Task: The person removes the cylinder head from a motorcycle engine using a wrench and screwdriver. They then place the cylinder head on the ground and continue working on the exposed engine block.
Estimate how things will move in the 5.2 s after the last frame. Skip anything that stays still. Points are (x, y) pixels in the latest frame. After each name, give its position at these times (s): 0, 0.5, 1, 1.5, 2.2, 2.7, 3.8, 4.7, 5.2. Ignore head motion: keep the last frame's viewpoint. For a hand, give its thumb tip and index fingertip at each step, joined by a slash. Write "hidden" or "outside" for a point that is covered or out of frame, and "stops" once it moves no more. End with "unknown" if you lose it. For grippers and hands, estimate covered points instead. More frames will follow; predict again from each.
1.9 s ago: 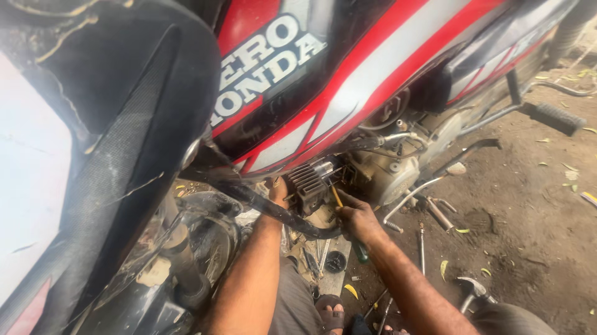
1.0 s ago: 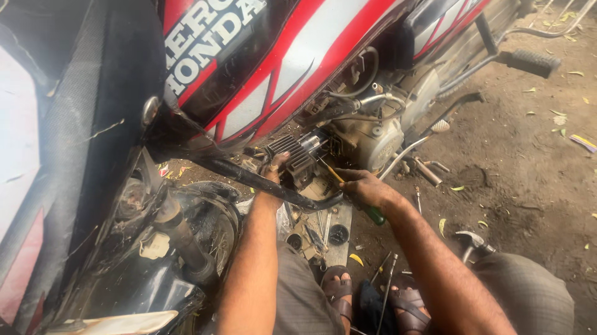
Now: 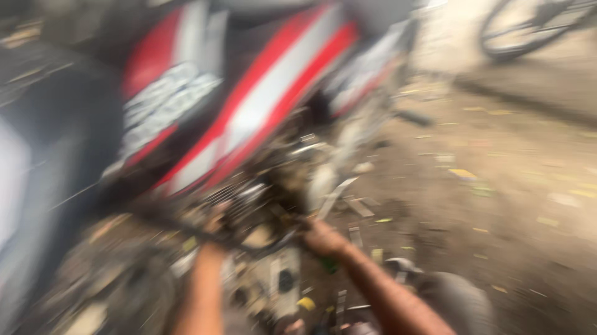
finned engine cylinder block: (227, 205) (183, 245) (234, 219) (227, 221) (234, 220) (233, 220) (245, 210) (256, 204) (242, 225)
green-handled screwdriver: (318, 245) (329, 275) (369, 256) (376, 253) (386, 248) stops
left hand: (251, 199)/(257, 200) (249, 196)/(254, 197) (217, 217)/(222, 217) (214, 219)/(215, 219) (222, 217)/(221, 213) (212, 219)/(219, 218) (229, 201)/(241, 198) (239, 198)/(234, 197) (221, 219)/(226, 217)
right hand: (296, 236)/(287, 217) (308, 275)/(295, 256) (374, 264)/(359, 251) (322, 262)/(320, 240) (239, 248)/(244, 223) (249, 247)/(246, 230) (245, 245)/(263, 206) (254, 240)/(268, 202) (259, 244)/(251, 221)

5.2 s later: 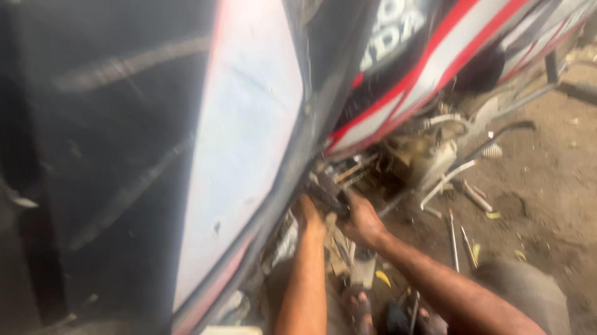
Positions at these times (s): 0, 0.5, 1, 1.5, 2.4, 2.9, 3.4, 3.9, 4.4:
finned engine cylinder block: (326, 191) (329, 194) (345, 176) (320, 190) (345, 176) (312, 203) (347, 252) (408, 297) (426, 286)
left hand: (305, 180)/(308, 178) (303, 181)/(310, 178) (326, 160)/(337, 158) (301, 179)/(298, 177) (325, 159)/(328, 157) (288, 188)/(299, 185) (317, 237)/(337, 231) (363, 279)/(410, 266) (388, 273)/(420, 262)
right hand: (342, 216)/(338, 190) (342, 216)/(338, 189) (333, 215)/(367, 170) (337, 219)/(335, 191) (334, 213)/(364, 168) (338, 218)/(329, 203) (364, 211)/(356, 183) (466, 328)/(444, 254) (506, 285)/(476, 249)

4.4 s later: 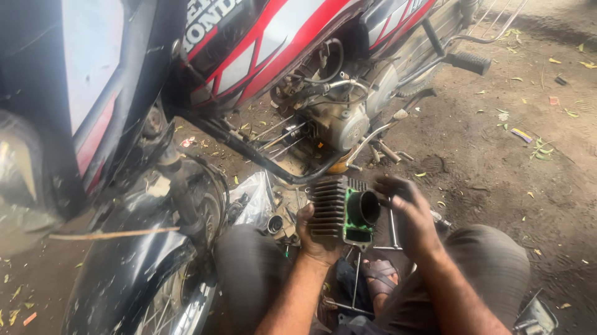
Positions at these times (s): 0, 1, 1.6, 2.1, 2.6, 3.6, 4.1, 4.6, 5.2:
finned engine cylinder block: (341, 212) (333, 196) (377, 191) (394, 191) (391, 195) (387, 194) (389, 195) (390, 195) (383, 203)
left hand: (310, 204)/(338, 195) (302, 194)/(327, 184) (354, 190)/(335, 160) (368, 211)/(366, 196) (369, 212)/(368, 202) (360, 206)/(359, 200) (366, 190)/(365, 184) (367, 187)/(368, 185) (359, 198)/(352, 203)
right hand: (397, 200)/(383, 181) (361, 210)/(361, 208) (410, 175)/(372, 176) (433, 182)/(398, 173) (426, 183)/(397, 176) (421, 183)/(395, 175) (422, 186)/(397, 180) (420, 184)/(394, 179) (412, 189)/(391, 187)

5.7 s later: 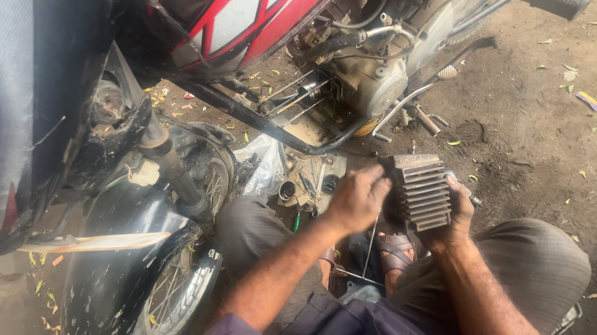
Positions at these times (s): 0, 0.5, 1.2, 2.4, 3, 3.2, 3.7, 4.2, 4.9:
finned engine cylinder block: (416, 192) (403, 189) (365, 189) (357, 182) (367, 186) (370, 185) (355, 195) (360, 200) (378, 191)
left hand: (384, 181)/(380, 188) (394, 195)/(396, 183) (339, 178)/(373, 177) (341, 186)/(355, 171) (349, 185)/(365, 183) (353, 183)/(369, 183) (318, 176)/(358, 172) (318, 169)/(368, 163) (338, 175)/(380, 177)
right hand: (453, 181)/(422, 174) (428, 181)/(408, 182) (401, 186)/(399, 182) (380, 218)/(374, 200) (380, 209)/(374, 203) (388, 207)/(384, 196) (403, 196)/(401, 176) (414, 202)/(395, 170) (419, 173)/(398, 174)

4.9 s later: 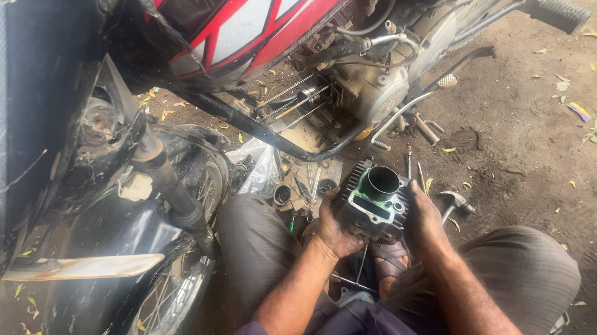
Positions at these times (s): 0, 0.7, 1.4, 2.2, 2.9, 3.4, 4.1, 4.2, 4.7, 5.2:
finned engine cylinder block: (375, 201) (376, 186) (375, 201) (330, 179) (336, 167) (330, 171) (325, 167) stops
left hand: (334, 185)/(377, 188) (345, 192)/(363, 181) (365, 208)/(372, 191) (321, 167)/(325, 172) (331, 161)/(315, 169) (333, 170)/(320, 167) (281, 118)/(287, 113) (280, 114)/(287, 110) (278, 99)/(278, 99) (271, 97)/(269, 97)
right hand: (417, 183)/(395, 183) (431, 178)/(390, 183) (426, 179)/(410, 182) (398, 184)/(391, 182) (391, 188)/(387, 183) (379, 189)/(376, 185) (332, 105)/(325, 115) (328, 101)/(319, 111) (318, 96)/(318, 98) (314, 97)/(322, 102)

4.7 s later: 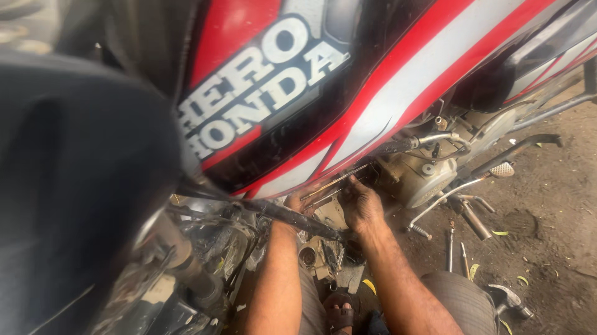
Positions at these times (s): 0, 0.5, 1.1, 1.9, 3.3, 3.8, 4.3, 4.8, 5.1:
left hand: (309, 178)/(309, 172) (302, 173)/(300, 168) (303, 174)/(302, 170) (302, 172)/(300, 169) (301, 173)/(302, 170) (301, 174)/(302, 172) (301, 174)/(302, 172) (303, 174)/(306, 172) (311, 185)/(316, 182)
right hand: (353, 176)/(351, 177) (349, 179)/(356, 179) (349, 181)/(350, 183) (359, 189)/(358, 188) (366, 196)/(379, 177) (370, 182)/(374, 181) (377, 184)/(376, 181) (353, 197)/(347, 187) (336, 211)/(328, 194)

